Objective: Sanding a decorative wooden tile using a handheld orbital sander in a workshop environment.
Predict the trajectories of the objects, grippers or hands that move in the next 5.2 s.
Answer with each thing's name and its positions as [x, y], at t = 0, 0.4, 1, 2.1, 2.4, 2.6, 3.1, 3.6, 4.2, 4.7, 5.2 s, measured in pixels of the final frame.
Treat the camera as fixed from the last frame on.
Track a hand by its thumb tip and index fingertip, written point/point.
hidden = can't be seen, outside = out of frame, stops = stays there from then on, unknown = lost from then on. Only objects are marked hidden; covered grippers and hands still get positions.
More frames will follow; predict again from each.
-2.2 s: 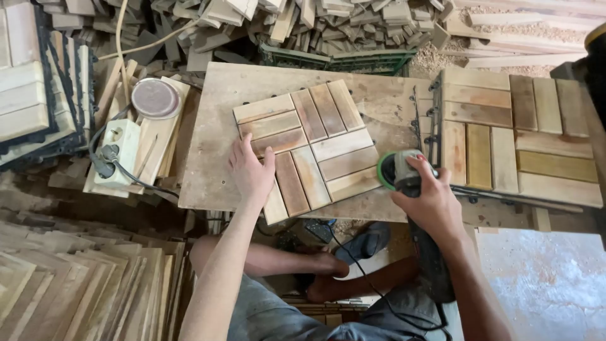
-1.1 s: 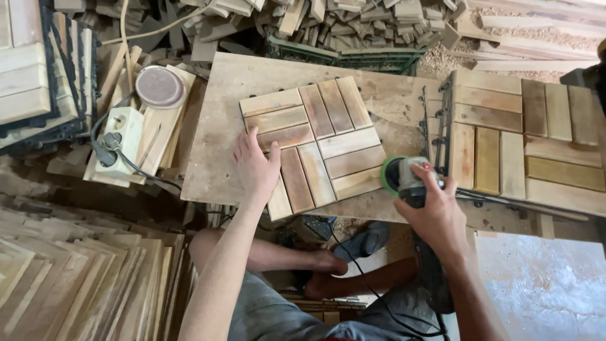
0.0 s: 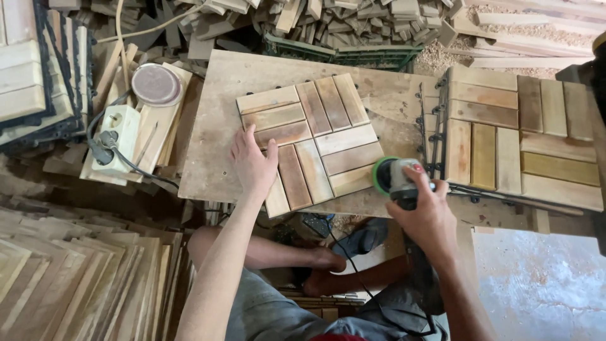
handheld sander with green pad: [405, 193] [370, 198] [402, 195] [366, 198] [409, 184] [407, 182] [361, 194] [399, 177] [374, 176] [368, 173] [383, 166]
right hand: [391, 208]/[406, 172] [357, 219]/[368, 181] [387, 213]/[402, 175] [354, 220]/[361, 182] [393, 198]/[410, 164] [393, 197]/[408, 163] [352, 217]/[358, 177] [387, 194]/[399, 158] [364, 199]/[373, 160] [358, 195]/[366, 157] [376, 184]/[385, 150]

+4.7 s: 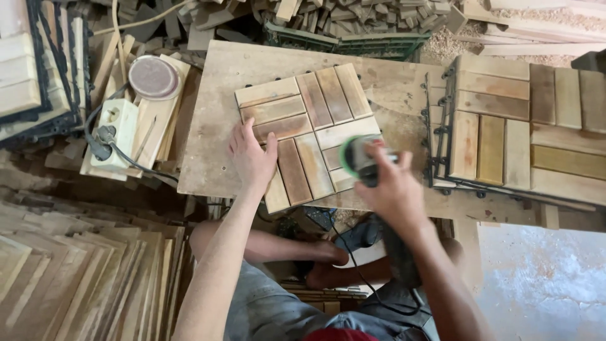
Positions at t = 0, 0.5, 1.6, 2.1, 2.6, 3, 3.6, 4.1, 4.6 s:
handheld sander with green pad: [368, 169] [384, 161] [393, 148] [348, 152] [387, 138] [336, 143] [392, 123] [327, 139] [380, 126]
right hand: [358, 191]/[366, 152] [377, 180]/[386, 144] [378, 164]/[394, 126] [341, 172]/[347, 136] [376, 153]/[389, 119] [329, 161]/[334, 121] [377, 137]/[393, 102] [319, 156]/[322, 118] [365, 141]/[381, 107]

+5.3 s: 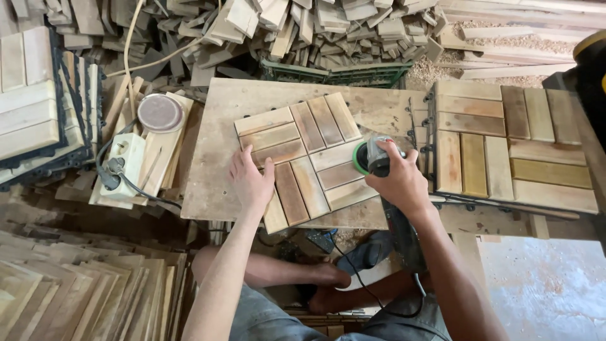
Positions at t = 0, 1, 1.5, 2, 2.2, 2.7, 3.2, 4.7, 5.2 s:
handheld sander with green pad: [379, 164] [329, 168] [372, 154] [345, 164] [330, 168] [378, 149] [335, 172] [385, 173] [346, 198]
right hand: [369, 180]/[378, 147] [322, 184]/[322, 149] [362, 169]/[373, 139] [337, 180]/[343, 146] [325, 183]/[328, 149] [366, 165]/[378, 133] [324, 189]/[330, 154] [373, 190]/[385, 155] [337, 220]/[338, 181]

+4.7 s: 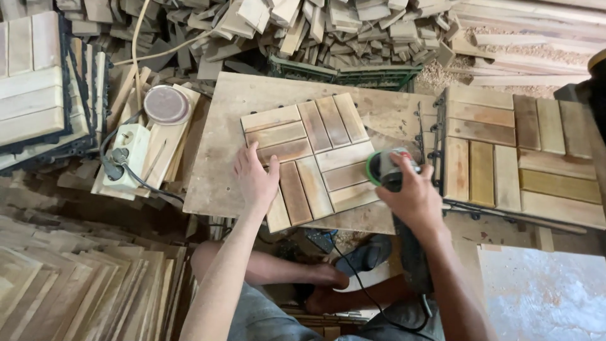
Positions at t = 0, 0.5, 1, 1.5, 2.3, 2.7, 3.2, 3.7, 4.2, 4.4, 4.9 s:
handheld sander with green pad: [392, 177] [351, 201] [383, 194] [373, 213] [351, 219] [402, 208] [367, 216] [376, 222] [402, 212] [412, 203] [358, 220]
right hand: [379, 193]/[393, 159] [341, 223]/[345, 183] [373, 214]/[384, 178] [364, 234]/[371, 195] [343, 241]/[347, 198] [388, 224]/[402, 190] [356, 235]/[364, 197] [364, 244]/[372, 201] [387, 229]/[399, 190] [398, 216]/[415, 181] [348, 240]/[353, 199]

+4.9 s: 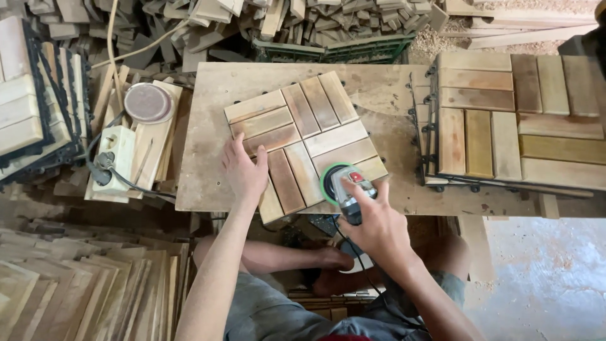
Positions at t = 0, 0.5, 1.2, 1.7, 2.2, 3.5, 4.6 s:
handheld sander with green pad: [350, 204] [404, 184] [364, 196] [372, 180] [380, 177] [340, 169] [346, 150]
right hand: [341, 224]/[344, 183] [390, 202]/[405, 163] [353, 217]/[359, 177] [361, 200]/[371, 162] [370, 194]/[381, 160] [334, 190]/[338, 150] [337, 170]/[344, 133]

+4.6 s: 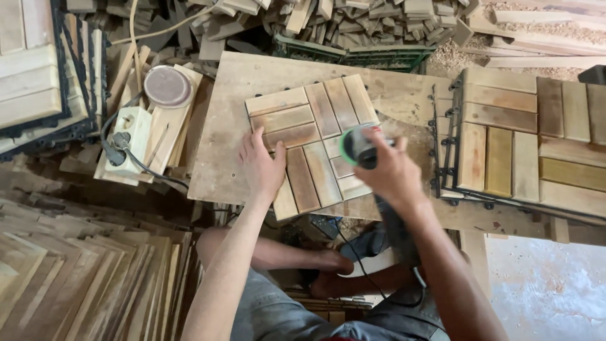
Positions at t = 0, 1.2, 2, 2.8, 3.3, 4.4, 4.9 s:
handheld sander with green pad: [365, 154] [396, 137] [396, 139] [391, 194] [363, 204] [397, 180] [372, 181]
square slatted wooden deck tile: [321, 140] [321, 140] [323, 142] [300, 153] [301, 156] [310, 130] [309, 130]
left hand: [283, 145]/[264, 129] [282, 144]/[263, 128] [299, 165]/[282, 142] [267, 126]/[269, 102] [295, 199]/[251, 177] [289, 162]/[260, 129] [279, 154]/[260, 130]
right hand: [354, 173]/[365, 137] [382, 152]/[398, 116] [385, 155]/[397, 119] [381, 214]/[383, 167] [349, 229]/[350, 183] [383, 197]/[395, 156] [361, 203]/[366, 161]

